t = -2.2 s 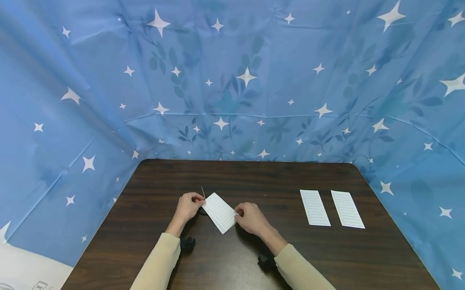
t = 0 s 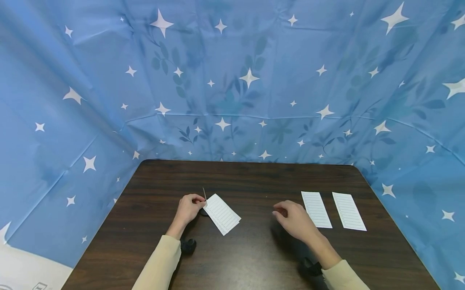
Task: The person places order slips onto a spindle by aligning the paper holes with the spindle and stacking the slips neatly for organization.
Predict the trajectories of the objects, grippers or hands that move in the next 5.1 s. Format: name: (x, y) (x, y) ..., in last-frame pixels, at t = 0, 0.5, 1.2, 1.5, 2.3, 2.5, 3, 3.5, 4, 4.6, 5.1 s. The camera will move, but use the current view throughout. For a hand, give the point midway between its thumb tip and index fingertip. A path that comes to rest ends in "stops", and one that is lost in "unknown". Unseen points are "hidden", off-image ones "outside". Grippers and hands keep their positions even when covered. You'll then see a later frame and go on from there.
right hand: (278, 212) (285, 211) (295, 208) (301, 206) (314, 206) (317, 207) (323, 210) (325, 213) (323, 215) (321, 216) (319, 211)

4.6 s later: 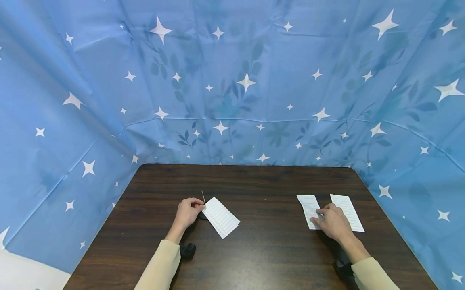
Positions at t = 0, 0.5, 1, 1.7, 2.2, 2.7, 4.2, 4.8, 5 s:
white lined order slip: (311, 212) (307, 210) (303, 210) (300, 208) (298, 206) (293, 204) (276, 200) (268, 198) (267, 198)
right hand: (320, 217) (317, 213) (312, 213) (310, 210) (306, 208) (301, 206) (284, 204) (276, 201) (274, 201)

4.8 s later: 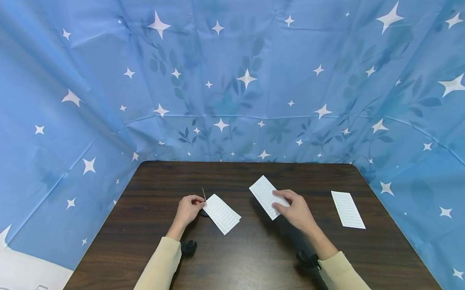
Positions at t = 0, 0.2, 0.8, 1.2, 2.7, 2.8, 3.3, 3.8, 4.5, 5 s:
white lined order slip: (268, 197) (267, 197) (259, 194) (254, 193) (237, 190) (236, 190) (231, 190) (228, 190) (224, 190) (224, 190)
left hand: (208, 203) (208, 203) (208, 203) (208, 203) (207, 203) (207, 203) (207, 203) (205, 201) (201, 180) (205, 179)
right hand: (277, 199) (275, 198) (268, 197) (262, 195) (246, 193) (245, 192) (239, 192) (237, 191) (234, 192) (233, 191)

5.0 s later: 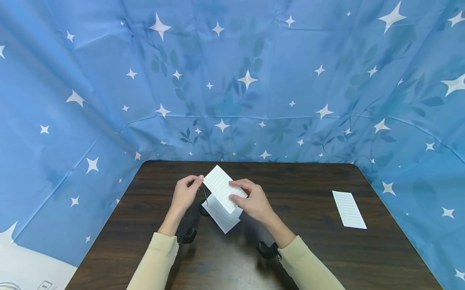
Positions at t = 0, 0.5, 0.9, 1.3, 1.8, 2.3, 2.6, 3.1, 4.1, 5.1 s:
white lined order slip: (225, 189) (221, 189) (220, 189) (220, 191) (220, 191) (218, 191) (219, 192) (218, 192) (220, 200) (221, 206)
left hand: (206, 179) (205, 180) (203, 180) (203, 183) (203, 183) (202, 183) (202, 184) (203, 184) (205, 193) (206, 200)
right hand: (233, 190) (230, 191) (231, 192) (232, 194) (233, 194) (231, 195) (231, 196) (232, 197) (232, 203) (234, 208)

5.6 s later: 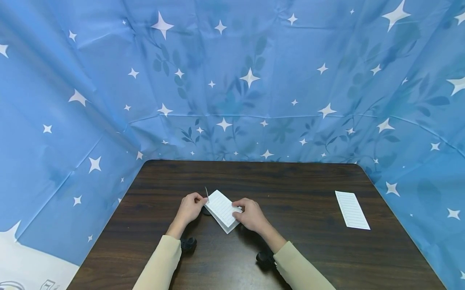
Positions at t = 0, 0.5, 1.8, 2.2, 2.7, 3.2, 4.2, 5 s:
right hand: (237, 210) (237, 213) (239, 216) (242, 217) (250, 219) (255, 217) (273, 209) (289, 206)

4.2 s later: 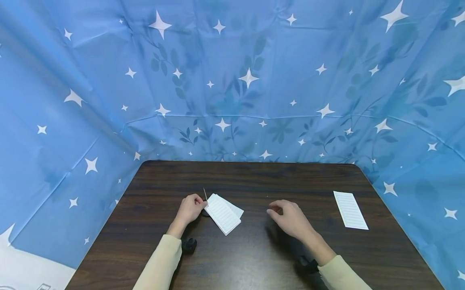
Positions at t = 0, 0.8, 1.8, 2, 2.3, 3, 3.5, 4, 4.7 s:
right hand: (272, 209) (288, 207) (306, 207) (309, 207) (317, 207) (333, 205) (344, 207) (354, 209) (358, 214)

